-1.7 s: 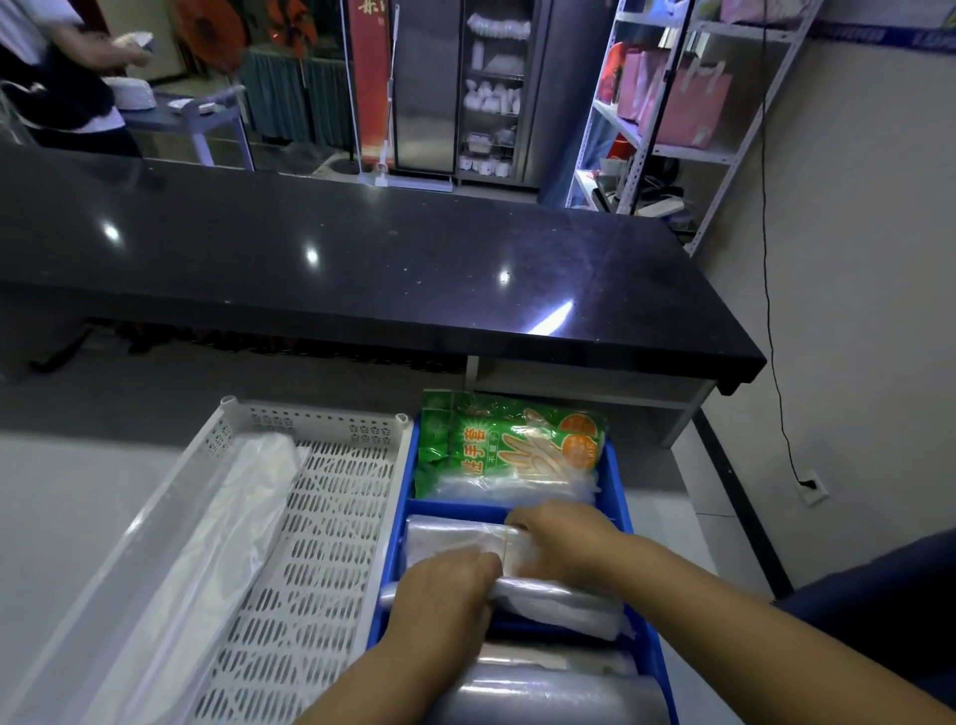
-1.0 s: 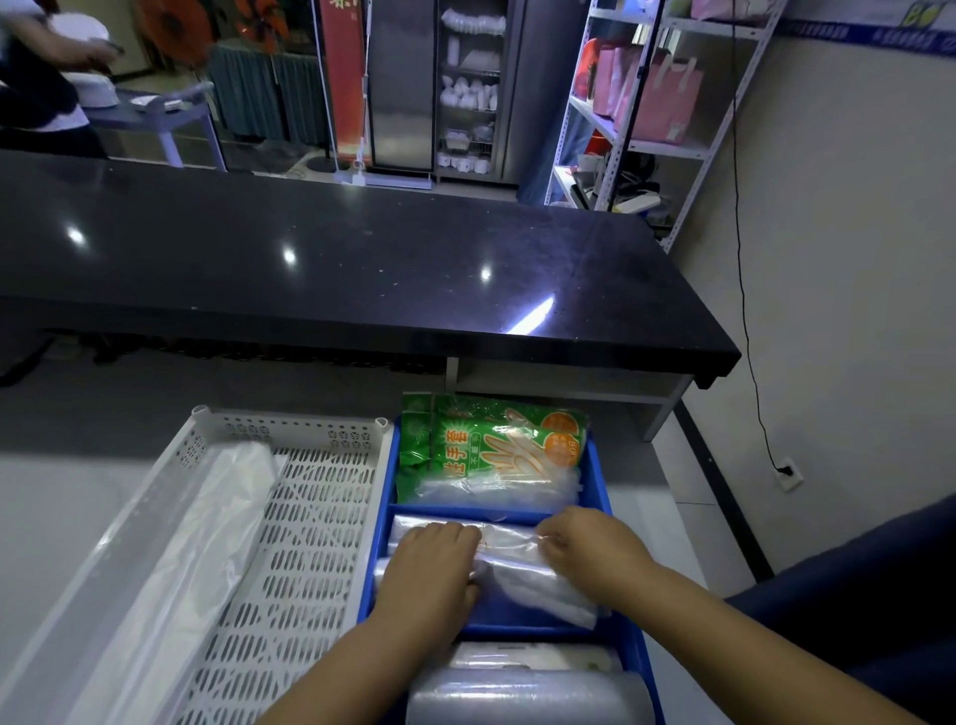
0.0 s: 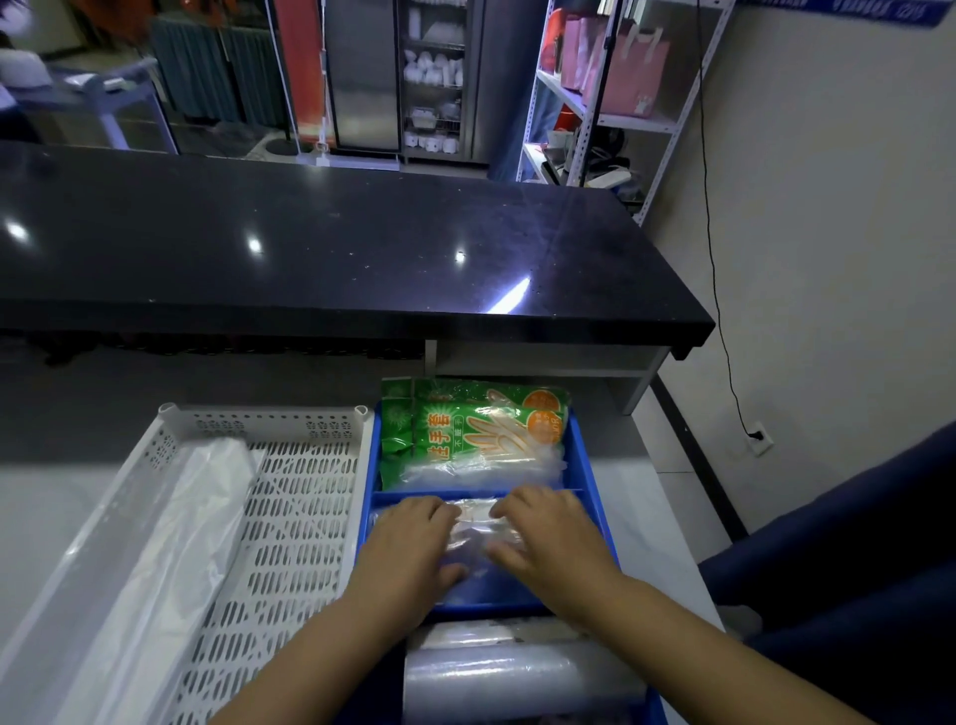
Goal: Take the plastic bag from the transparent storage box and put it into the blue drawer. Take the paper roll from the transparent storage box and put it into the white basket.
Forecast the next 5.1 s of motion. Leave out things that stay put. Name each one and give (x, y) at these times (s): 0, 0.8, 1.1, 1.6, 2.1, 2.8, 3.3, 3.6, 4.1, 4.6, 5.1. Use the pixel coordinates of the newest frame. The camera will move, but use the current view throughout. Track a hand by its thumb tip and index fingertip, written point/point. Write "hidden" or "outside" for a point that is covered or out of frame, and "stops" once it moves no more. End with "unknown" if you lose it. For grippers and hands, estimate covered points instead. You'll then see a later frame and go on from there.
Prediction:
folded clear plastic bag bundle: (472, 538) (474, 550) (471, 551) (442, 556) (442, 556) hidden hidden hidden hidden hidden hidden
left hand: (467, 560)/(463, 506) (419, 582)/(445, 533) (403, 551)/(431, 519) (247, 629)/(234, 585) outside unknown
right hand: (482, 537)/(486, 509) (515, 571)/(502, 519) (519, 577)/(507, 520) (344, 568)/(343, 540) outside outside outside outside outside outside outside

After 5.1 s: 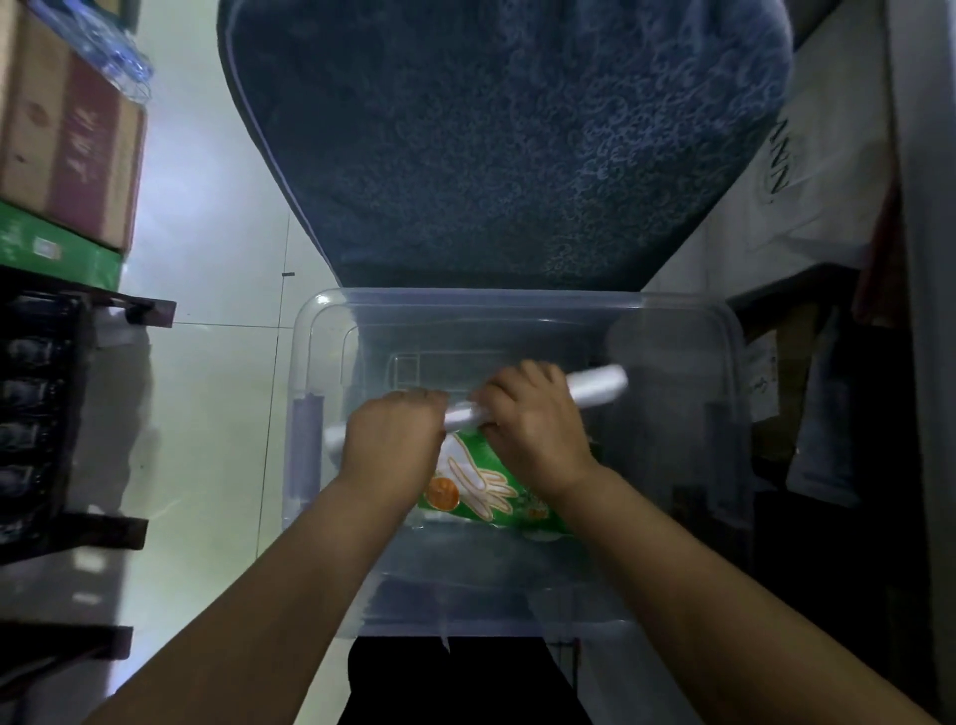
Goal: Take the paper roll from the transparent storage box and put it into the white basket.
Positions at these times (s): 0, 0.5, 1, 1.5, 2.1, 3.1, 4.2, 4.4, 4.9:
white roll with rubber band: (472, 413) (390, 348) (380, 349) (382, 345) (385, 345) (385, 347) hidden hidden hidden
white roll with rubber band: hidden (459, 524) (459, 524) (459, 524) (459, 524) (495, 505) hidden hidden hidden
green disposable glove pack: (496, 481) (507, 463) (516, 423) (542, 354) (542, 354) (542, 354) hidden hidden hidden
green disposable glove pack: (482, 489) (482, 489) (482, 489) (463, 482) (502, 395) (513, 403) stops
left hand: (421, 463)/(423, 444) (337, 367)/(326, 371) (336, 367)/(321, 369) (322, 362)/(315, 370) (315, 371)/(308, 384) (319, 369)/(312, 379) unknown
right hand: (492, 414)/(486, 397) (524, 492)/(501, 479) (499, 533)/(483, 480) (506, 517)/(498, 506) (516, 441)/(503, 413) (510, 488)/(507, 464) unknown

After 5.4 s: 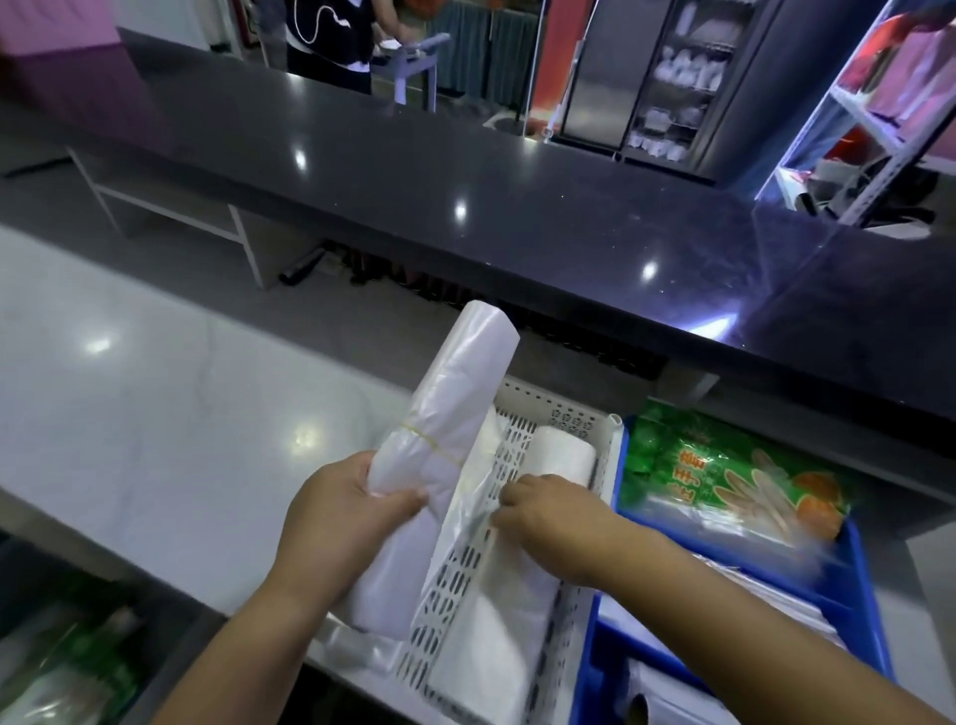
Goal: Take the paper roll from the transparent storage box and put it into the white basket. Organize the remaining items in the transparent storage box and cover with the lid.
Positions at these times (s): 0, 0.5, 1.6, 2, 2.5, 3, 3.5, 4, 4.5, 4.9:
white roll with rubber band: (430, 451) (468, 516) (456, 543) (494, 551) (495, 540) (394, 502) (417, 463) (417, 463) hidden hidden
loose white plastic bags: (471, 501) (471, 501) (415, 493) (436, 492) (439, 508) (352, 418) (466, 522) (459, 521) (381, 502) hidden
left hand: (427, 496)/(416, 475) (453, 542)/(426, 537) (384, 523)/(396, 515) (436, 535)/(412, 488) (430, 533)/(424, 513) (330, 439)/(327, 435) (452, 535)/(438, 499) (474, 552)/(466, 484) outside outside
right hand: (525, 530)/(499, 518) (554, 503)/(534, 485) (477, 518)/(444, 499) (527, 535)/(510, 521) (519, 528)/(508, 523) (473, 465)/(449, 448) (569, 449)/(546, 449) (502, 448)/(478, 443) (180, 543)/(174, 563) outside

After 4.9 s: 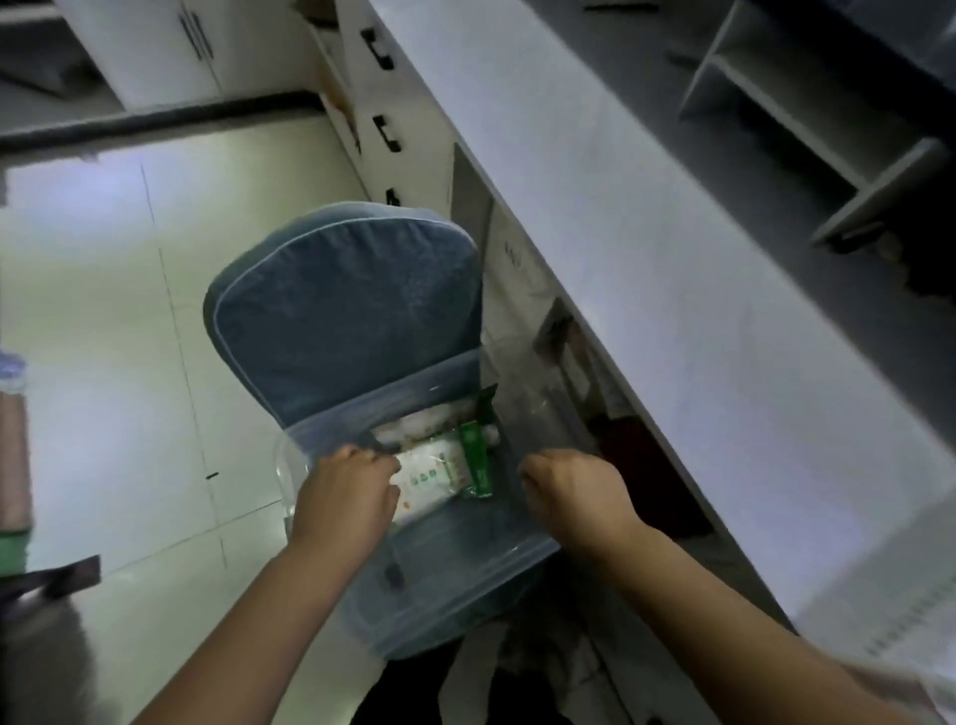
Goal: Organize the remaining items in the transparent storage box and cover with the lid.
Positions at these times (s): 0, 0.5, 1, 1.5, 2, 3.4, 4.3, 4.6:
green disposable glove pack: (430, 422) (430, 422) (430, 422) (430, 422) (427, 417) (468, 492) (454, 497) (420, 568)
green disposable glove pack: (433, 472) (421, 462) (428, 470) (427, 496) (414, 499) (408, 506) (375, 492) (330, 566)
large transparent storage box: (436, 493) (436, 493) (436, 493) (436, 493) (436, 493) (436, 493) (439, 497) (413, 556)
small white printed roll: (481, 435) (481, 435) (481, 435) (481, 435) (481, 435) (481, 435) (446, 460) (423, 501)
left hand: (393, 481)/(399, 468) (374, 496)/(380, 484) (404, 498)/(383, 444) (407, 502)/(403, 492) (399, 505)/(397, 497) (407, 445)/(408, 444) (384, 405)/(379, 398) (389, 442)/(374, 437)
right hand: (526, 483)/(531, 487) (464, 455)/(469, 449) (460, 484)/(455, 467) (476, 485)/(470, 474) (455, 421)/(449, 406) (503, 506)/(502, 503) (471, 590)/(492, 578) (455, 675)/(470, 669)

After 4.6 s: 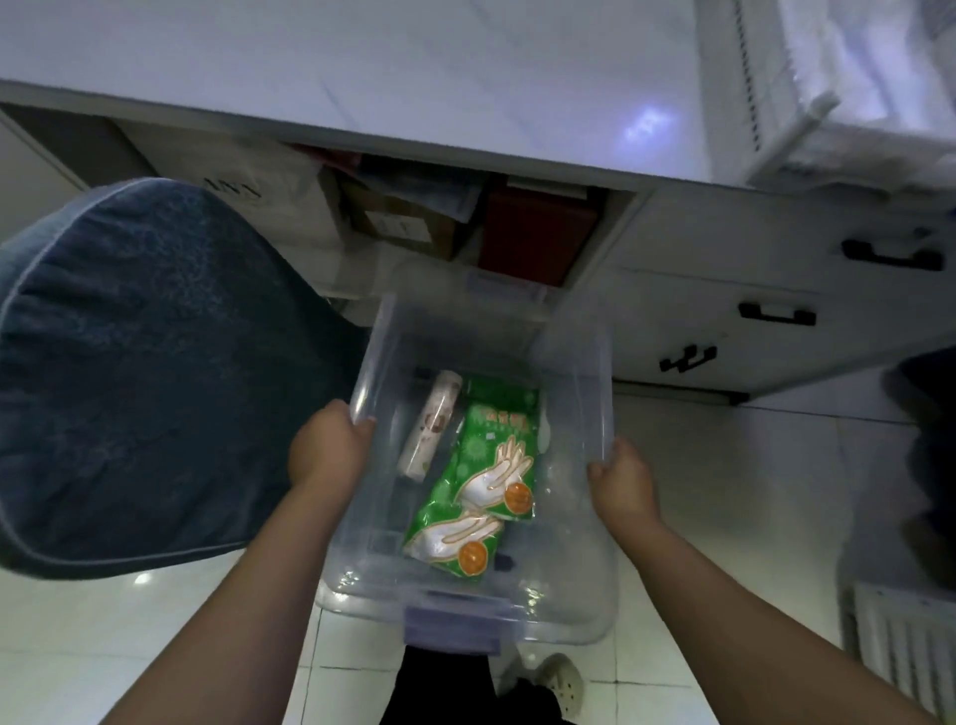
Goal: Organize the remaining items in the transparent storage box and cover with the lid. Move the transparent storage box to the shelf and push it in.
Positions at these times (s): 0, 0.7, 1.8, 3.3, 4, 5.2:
green disposable glove pack: (497, 451) outside outside outside outside outside
green disposable glove pack: (454, 531) outside outside outside outside outside
large transparent storage box: (478, 456) outside outside outside outside outside
small white printed roll: (430, 426) (703, 566) outside outside (942, 78) outside
left hand: (366, 413)/(349, 428) (830, 675)/(792, 665) outside outside outside outside
right hand: (596, 464)/(597, 451) outside outside outside outside outside

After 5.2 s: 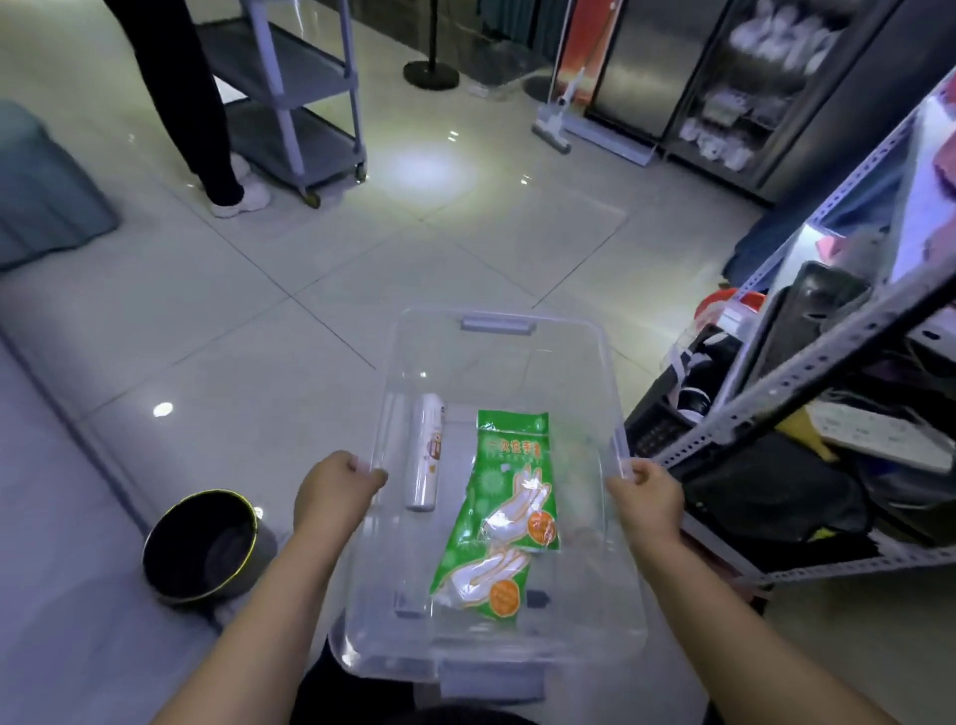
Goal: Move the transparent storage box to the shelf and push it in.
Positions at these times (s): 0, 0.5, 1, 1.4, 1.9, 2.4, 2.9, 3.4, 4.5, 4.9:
green disposable glove pack: (512, 481) (460, 274) (526, 197) (585, 150) (641, 131) (690, 190) (714, 246) (732, 269) (741, 279) (747, 264)
green disposable glove pack: (481, 568) (424, 318) (493, 224) (552, 169) (603, 135) (657, 178) (686, 229) (707, 256) (714, 267) (720, 254)
large transparent storage box: (493, 493) (446, 281) (518, 204) (572, 153) (628, 131) (683, 187) (704, 239) (720, 263) (728, 271) (733, 259)
small white printed roll: (426, 451) (399, 244) (483, 170) (550, 125) (625, 107) (694, 176) (729, 242) (743, 264) (754, 273) (757, 259)
clear plastic lid: hidden (708, 338) (708, 338) (708, 338) (708, 338) (708, 338) (708, 338) (708, 338) (708, 338) (716, 313)
left hand: (377, 475)/(363, 484) (364, 249)/(357, 252) (461, 170)/(455, 169) (521, 126)/(516, 127) (606, 101)/(604, 98) (682, 156)/(678, 156) (716, 215)/(714, 217) (728, 241)/(728, 245) (707, 238)/(708, 240) (707, 236)/(711, 240)
right hand: (610, 484)/(612, 476) (533, 296)/(537, 292) (582, 224)/(585, 217) (629, 171)/(633, 166) (667, 162)/(671, 164) (695, 225)/(700, 223) (704, 270)/(706, 272) (719, 289)/(722, 285) (733, 297)/(718, 308) (714, 272)/(712, 269)

